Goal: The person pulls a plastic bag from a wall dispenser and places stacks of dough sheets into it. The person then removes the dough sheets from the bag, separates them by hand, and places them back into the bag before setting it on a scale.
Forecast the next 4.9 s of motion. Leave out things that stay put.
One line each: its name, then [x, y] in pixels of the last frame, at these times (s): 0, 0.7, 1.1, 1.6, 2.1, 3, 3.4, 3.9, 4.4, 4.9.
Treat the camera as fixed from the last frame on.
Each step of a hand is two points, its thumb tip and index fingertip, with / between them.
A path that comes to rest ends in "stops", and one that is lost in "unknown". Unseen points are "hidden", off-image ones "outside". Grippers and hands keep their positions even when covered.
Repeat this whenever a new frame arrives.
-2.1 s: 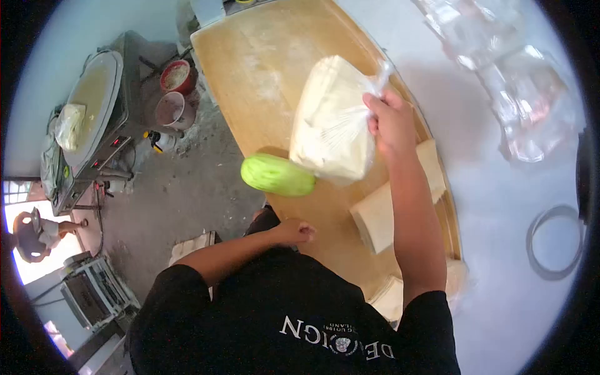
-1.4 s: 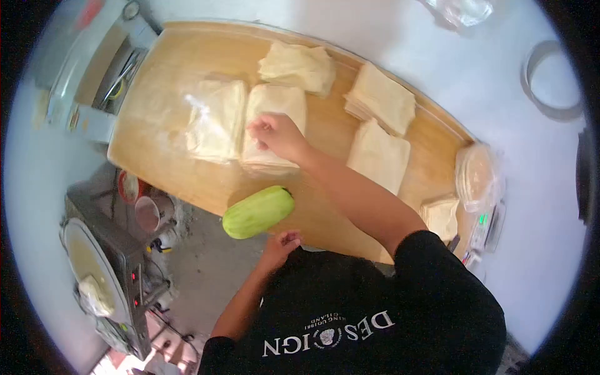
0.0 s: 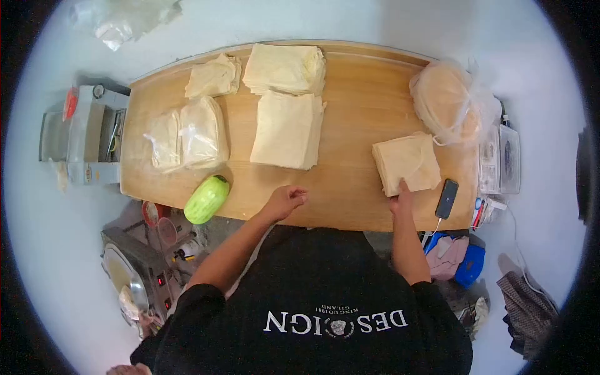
stack of square dough sheets: [407, 164] [375, 131] [370, 128] stops
thin bunch of dough sheets: [286, 129] [286, 129] [286, 129] [281, 123] [279, 116] [335, 78] [385, 81] [378, 119] [375, 124] [375, 124]
left hand: [306, 198]/[306, 194] [271, 185]/[270, 179] [264, 160]/[257, 148] [260, 165]/[259, 161] [256, 150]/[253, 147] [267, 157]/[267, 148] [265, 156]/[265, 149] [261, 159]/[259, 150] [248, 164]/[245, 159] [246, 175]/[236, 164]
right hand: [402, 178]/[401, 176] [384, 150]/[389, 143] [286, 166]/[285, 153] [280, 150]/[278, 143] [279, 145]/[281, 136] [338, 68]/[339, 64] [382, 106]/[382, 100] [365, 149]/[363, 140] [307, 123]/[313, 122] [244, 67]/[255, 64]

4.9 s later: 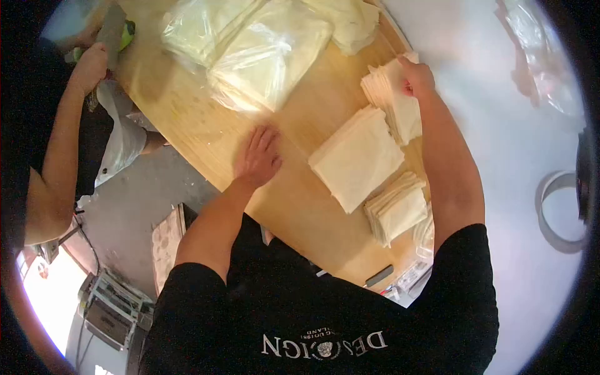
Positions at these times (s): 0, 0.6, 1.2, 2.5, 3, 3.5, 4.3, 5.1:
thin bunch of dough sheets: [398, 96] [407, 96] [412, 105] [466, 180] [410, 209] [404, 213] stops
left hand: [279, 156]/[277, 133] [281, 158]/[280, 134] [292, 146]/[292, 126] [403, 61]/[400, 53] [391, 79]/[393, 57] [354, 166]/[345, 142] [319, 159]/[316, 158] [336, 180]/[340, 169]
right hand: [397, 65]/[403, 74] [417, 78]/[417, 80] [433, 88]/[429, 85] [489, 199]/[487, 192] [397, 236]/[398, 231] [382, 238]/[389, 229] [343, 176]/[345, 174] [369, 173]/[369, 173]

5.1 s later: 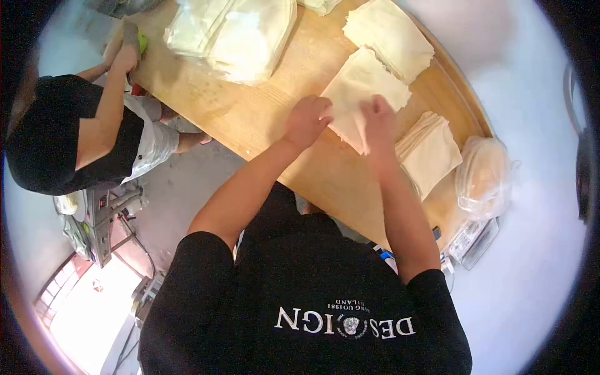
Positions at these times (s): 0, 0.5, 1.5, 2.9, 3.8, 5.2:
thin bunch of dough sheets: [366, 96] [495, 131] [435, 163] stops
left hand: [330, 118]/[330, 106] [331, 122]/[334, 102] [329, 116]/[316, 97] outside unknown
right hand: [363, 105]/[365, 106] [514, 150]/[512, 145] [390, 169]/[399, 159] [358, 245]/[353, 246] [357, 251]/[354, 251] [386, 232]/[379, 221]

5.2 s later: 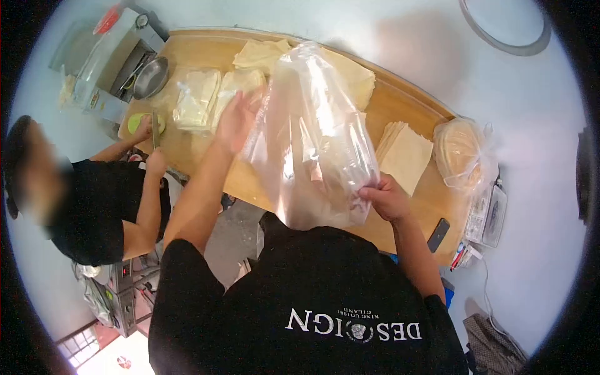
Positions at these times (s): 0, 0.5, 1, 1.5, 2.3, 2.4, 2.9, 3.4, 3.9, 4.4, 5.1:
clear empty plastic bag: [314, 141] [377, 186] [372, 221] [370, 230] [362, 251] [360, 252] [362, 241] [381, 259] [380, 251] [388, 256] [367, 245]
left hand: [243, 94]/[267, 91] [340, 226]/[340, 223] [326, 243]/[326, 241] [329, 254]/[328, 252] [286, 209]/[292, 211] [287, 197]/[297, 199] [304, 247]/[313, 242] [324, 230]/[331, 223] [330, 223]/[328, 217] [344, 228]/[332, 229] [365, 265]/[369, 258]
right hand: [361, 195]/[354, 192] [404, 220]/[398, 214] [393, 261]/[389, 260] [394, 265]/[391, 266] [386, 290]/[385, 285] [396, 273]/[396, 271] [405, 266]/[406, 266] [453, 251]/[445, 251] [436, 254]/[432, 257] [361, 255]/[359, 247] [361, 226]/[361, 219]

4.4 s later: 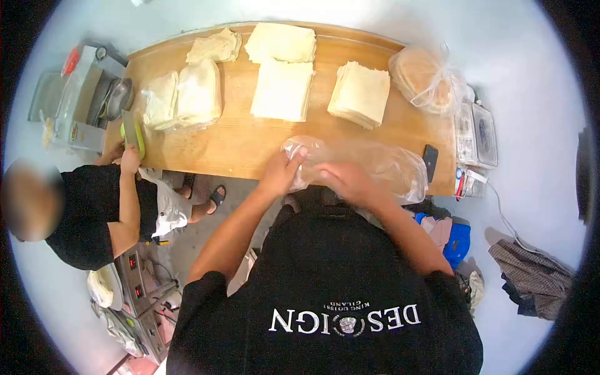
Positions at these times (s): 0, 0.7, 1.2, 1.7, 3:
clear empty plastic bag: [361, 169] [340, 171] [339, 161] [339, 166] [342, 149]
left hand: [303, 150]/[297, 162] [342, 189]/[345, 181] [335, 203]/[327, 188] [330, 156]/[325, 156] [357, 147]/[357, 134]
right hand: [331, 175]/[327, 169] [331, 157]/[332, 154] [342, 139]/[343, 138] [344, 153]/[343, 146] [351, 117]/[337, 126]

